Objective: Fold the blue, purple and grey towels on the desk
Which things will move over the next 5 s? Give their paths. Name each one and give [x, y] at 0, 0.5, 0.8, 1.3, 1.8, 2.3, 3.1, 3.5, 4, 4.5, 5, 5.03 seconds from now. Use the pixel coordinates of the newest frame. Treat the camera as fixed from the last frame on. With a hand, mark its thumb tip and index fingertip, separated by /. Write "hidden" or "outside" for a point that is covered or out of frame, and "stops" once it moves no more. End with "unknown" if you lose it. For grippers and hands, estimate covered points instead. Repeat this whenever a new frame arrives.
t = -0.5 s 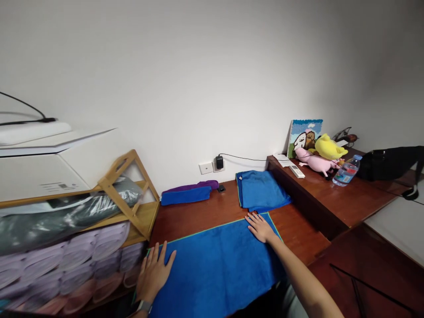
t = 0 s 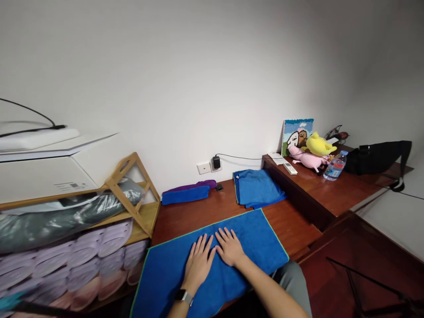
blue towel with green trim: [212, 263] [212, 263] [212, 263] [212, 263] [212, 263] [213, 254] [212, 248] [214, 242] [212, 250] stops
left hand: [212, 251]/[211, 237] [173, 256]/[166, 244] [208, 264]/[208, 247] [178, 257]/[174, 243] [174, 250]/[171, 238] [161, 242]/[157, 236] [155, 236]/[158, 232] [171, 232]/[170, 224] [172, 273]/[170, 256] [198, 278]/[195, 261] [155, 298]/[158, 282] [161, 291]/[162, 276]
right hand: [215, 246]/[215, 233] [255, 222]/[254, 213] [224, 255]/[223, 239] [240, 231]/[238, 221] [249, 222]/[248, 213] [259, 207]/[261, 206] [252, 199]/[253, 197] [252, 194]/[253, 192] [247, 224]/[246, 214] [226, 263]/[227, 245] [262, 235]/[265, 225] [257, 235]/[260, 224]

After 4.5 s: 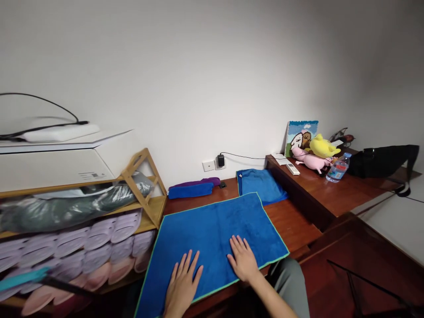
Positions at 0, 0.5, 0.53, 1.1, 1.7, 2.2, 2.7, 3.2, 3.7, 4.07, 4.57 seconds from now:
left hand: [200, 267]/[198, 251] [161, 282]/[164, 268] [166, 276]/[167, 263] [157, 284]/[159, 268] [205, 226]/[204, 217] [173, 253]/[173, 239] [182, 265]/[182, 250] [165, 267]/[159, 256] [192, 222]/[187, 216] [172, 227]/[164, 225] [296, 265]/[296, 255]
right hand: [227, 254]/[228, 239] [262, 231]/[265, 222] [258, 231]/[260, 221] [265, 228]/[268, 218] [216, 218]/[218, 209] [252, 224]/[251, 214] [244, 235]/[245, 224] [256, 222]/[258, 214] [222, 213]/[223, 205] [255, 204]/[253, 198] [260, 194]/[259, 193]

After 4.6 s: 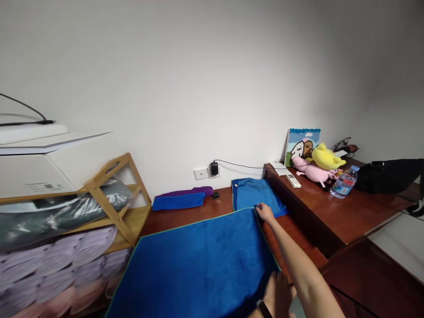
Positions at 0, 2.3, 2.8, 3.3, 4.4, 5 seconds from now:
blue towel with green trim: [202, 268] [164, 295] outside [106, 296] outside [199, 271]
right hand: [257, 208]/[256, 207] [142, 247]/[138, 248] [145, 223]/[153, 220] [192, 215]/[197, 212] [269, 249]/[275, 245] [235, 219]/[235, 220]

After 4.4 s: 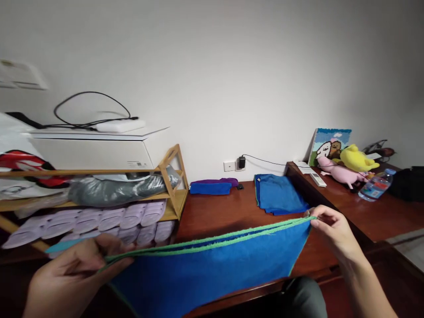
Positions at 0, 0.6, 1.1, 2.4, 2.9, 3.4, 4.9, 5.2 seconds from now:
blue towel with green trim: [212, 269] [232, 230] [230, 228] [230, 245] stops
right hand: [307, 220]/[309, 220] [260, 206]/[259, 207] [260, 208]/[256, 205] [246, 227]/[247, 217] [229, 215]/[231, 208] [244, 213]/[247, 205] [238, 253]/[240, 237] [249, 261]/[252, 245]

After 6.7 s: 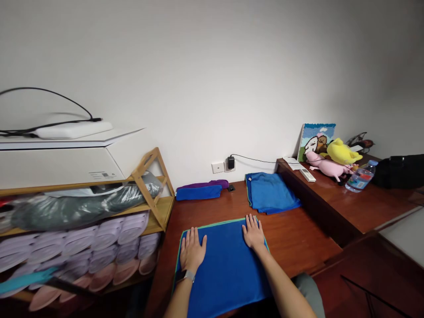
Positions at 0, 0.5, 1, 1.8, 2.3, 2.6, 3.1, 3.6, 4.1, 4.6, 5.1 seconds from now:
blue towel with green trim: [223, 265] [223, 265] [223, 265] [223, 265] [222, 268] [221, 261] [248, 229] [266, 184] [261, 190] [267, 190] [267, 190]
left hand: [203, 237]/[193, 229] [215, 244]/[217, 231] [195, 245]/[192, 233] [187, 263]/[183, 249] [185, 233]/[182, 240] [191, 229]/[186, 239] [213, 205]/[211, 209] unknown
right hand: [244, 225]/[247, 215] [220, 240]/[220, 228] [243, 228]/[245, 218] [255, 239]/[256, 227] [255, 216]/[255, 219] [245, 216]/[247, 218] [275, 194]/[276, 202] [285, 162]/[287, 164] [276, 173]/[273, 170] [238, 222]/[234, 223] [212, 199]/[210, 196]

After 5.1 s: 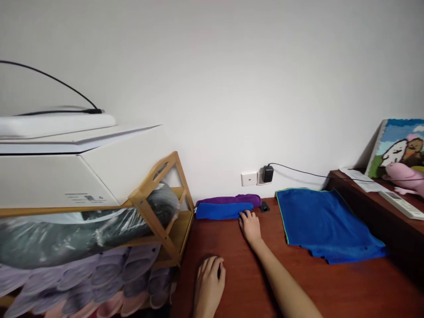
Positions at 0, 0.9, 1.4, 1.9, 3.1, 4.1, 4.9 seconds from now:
plain royal blue towel: [224, 211] [259, 279] outside outside outside hidden hidden
left hand: [219, 264]/[224, 261] [234, 284]/[238, 276] outside outside outside outside unknown
right hand: [241, 219]/[239, 214] [283, 314]/[278, 309] outside outside outside outside unknown

